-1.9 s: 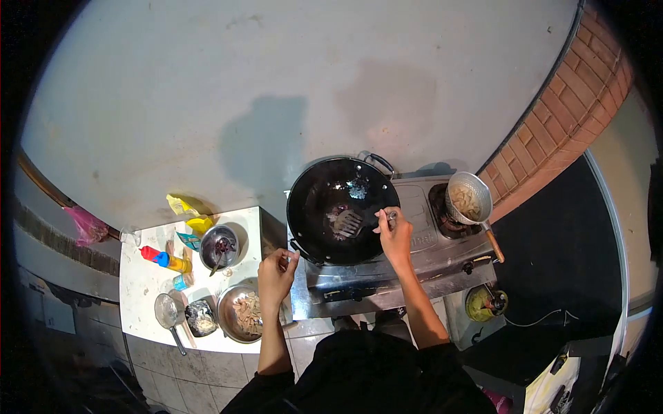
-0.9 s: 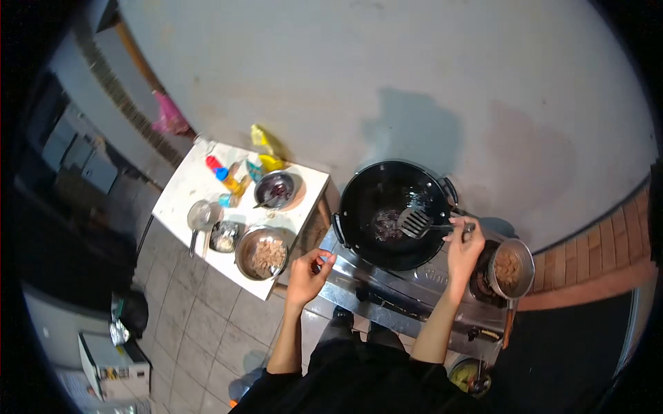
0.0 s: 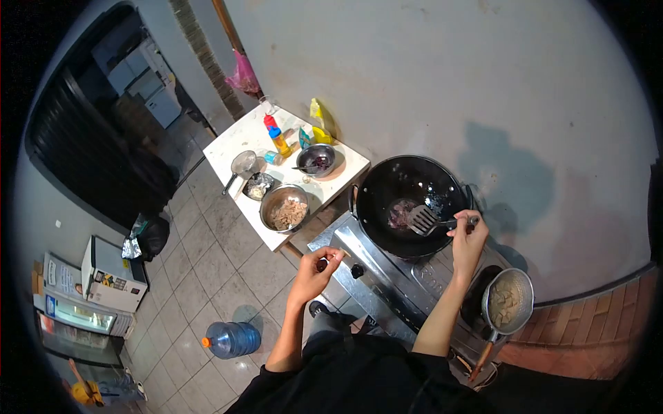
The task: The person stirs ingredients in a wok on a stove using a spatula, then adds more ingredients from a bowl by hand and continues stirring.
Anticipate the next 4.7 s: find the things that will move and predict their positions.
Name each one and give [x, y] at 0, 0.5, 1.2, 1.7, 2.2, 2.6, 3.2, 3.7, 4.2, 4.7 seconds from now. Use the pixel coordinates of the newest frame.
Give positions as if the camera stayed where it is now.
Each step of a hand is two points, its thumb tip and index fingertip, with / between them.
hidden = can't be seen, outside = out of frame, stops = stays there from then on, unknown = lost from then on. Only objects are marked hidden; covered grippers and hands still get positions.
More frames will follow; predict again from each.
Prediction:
black slotted spatula: [437, 223] [429, 224] [437, 209] [430, 215] [423, 209] [427, 210] [425, 214] [435, 217] [424, 211] [427, 210]
left hand: [342, 255]/[342, 256] [342, 224]/[337, 221] [353, 204]/[347, 203] [353, 205]/[345, 204] [352, 204]/[345, 203] [353, 199]/[345, 198] [352, 201]/[344, 199] [348, 197]/[340, 199] [348, 198]/[341, 197] [341, 193]/[335, 194]
right hand: [462, 214]/[456, 215] [450, 215]/[447, 219] [448, 195]/[450, 197] [440, 189]/[444, 193] [437, 192]/[439, 196] [440, 192]/[442, 196] [439, 195]/[441, 199] [449, 194]/[450, 198] [435, 189]/[439, 195] [445, 196]/[445, 198]

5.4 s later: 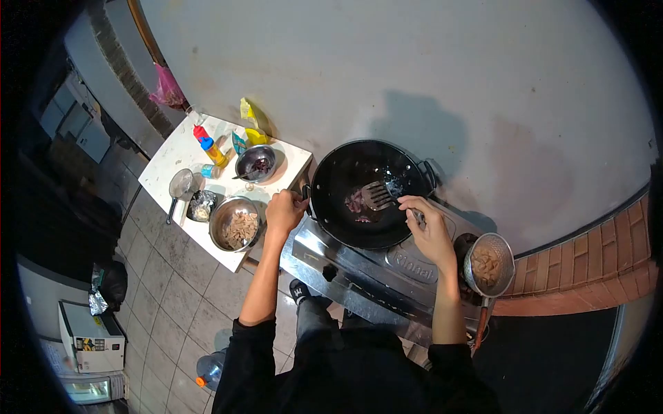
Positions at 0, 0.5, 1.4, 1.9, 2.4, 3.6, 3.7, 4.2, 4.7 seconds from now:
black slotted spatula: [391, 202] [393, 202] [402, 205] [411, 207] [403, 208] [381, 190] [383, 189] [382, 186] [388, 197]
right hand: [407, 212]/[404, 207] [404, 212]/[402, 202] [413, 211]/[412, 203] [421, 192]/[425, 195] [407, 177]/[416, 186] [389, 190]/[392, 186] [390, 191]/[393, 186] [391, 190]/[391, 184] [393, 200]/[394, 195]

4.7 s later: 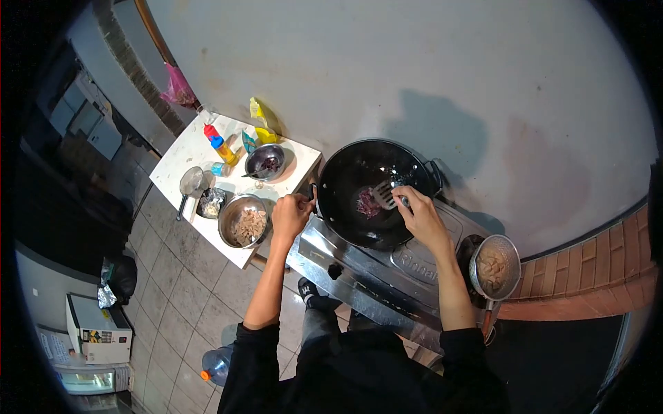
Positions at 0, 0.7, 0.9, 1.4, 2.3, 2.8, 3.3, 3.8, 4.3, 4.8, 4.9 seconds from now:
black slotted spatula: [392, 197] [410, 194] [399, 199] [387, 174] [389, 203] [383, 198] [394, 197] [394, 193] [398, 193] [400, 193] [402, 197]
right hand: [397, 200]/[398, 195] [419, 169]/[423, 168] [411, 173]/[415, 176] [396, 161]/[397, 162] [402, 176]/[405, 183] [399, 171]/[400, 177] [411, 170]/[411, 177] [400, 166]/[406, 173] [410, 168]/[413, 174] [419, 169]/[420, 177] [416, 173]/[418, 180]

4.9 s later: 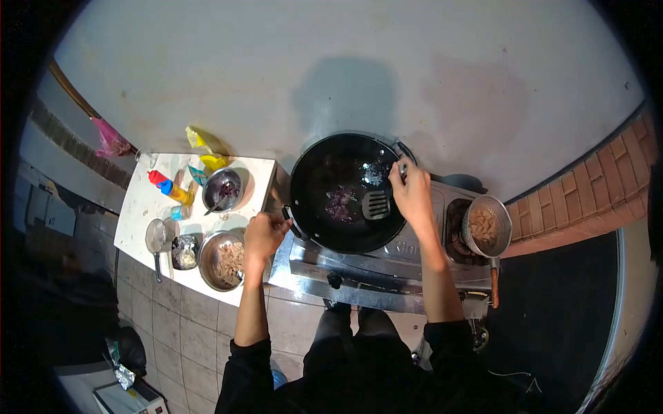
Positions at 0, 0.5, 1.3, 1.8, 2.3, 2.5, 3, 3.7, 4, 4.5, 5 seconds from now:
black slotted spatula: [385, 195] [369, 203] [373, 203] [364, 200] [376, 202] [375, 198] [380, 199] [369, 192] [379, 190] [387, 194] [391, 203]
right hand: [394, 165]/[396, 171] [395, 184]/[392, 190] [404, 182]/[401, 192] [393, 175]/[390, 186] [405, 182]/[401, 189] [394, 178]/[394, 184] [391, 182]/[393, 184] [379, 175]/[382, 177] [396, 171]/[397, 174] [399, 166]/[402, 171] [399, 179]/[403, 183]

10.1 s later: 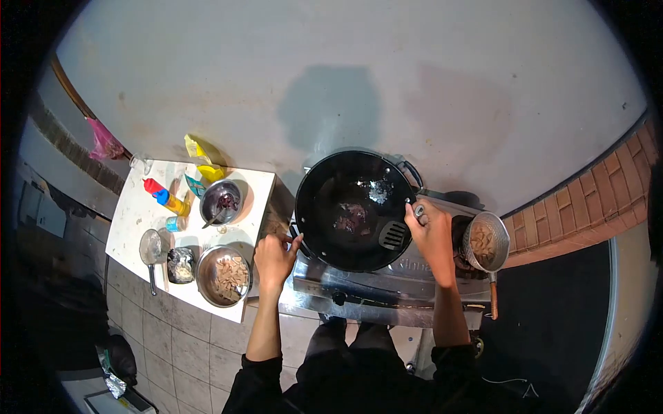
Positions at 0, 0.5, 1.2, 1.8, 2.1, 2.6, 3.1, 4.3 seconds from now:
black slotted spatula: [403, 228] [385, 230] [375, 225] [376, 222] [384, 224] [388, 222] [381, 223] [370, 226]
right hand: [408, 208]/[419, 217] [397, 210]/[407, 221] [398, 206]/[396, 218] [401, 204]/[397, 213] [399, 209]/[402, 213] [397, 218]/[400, 216] [394, 221]/[396, 221] [381, 231]/[383, 227]

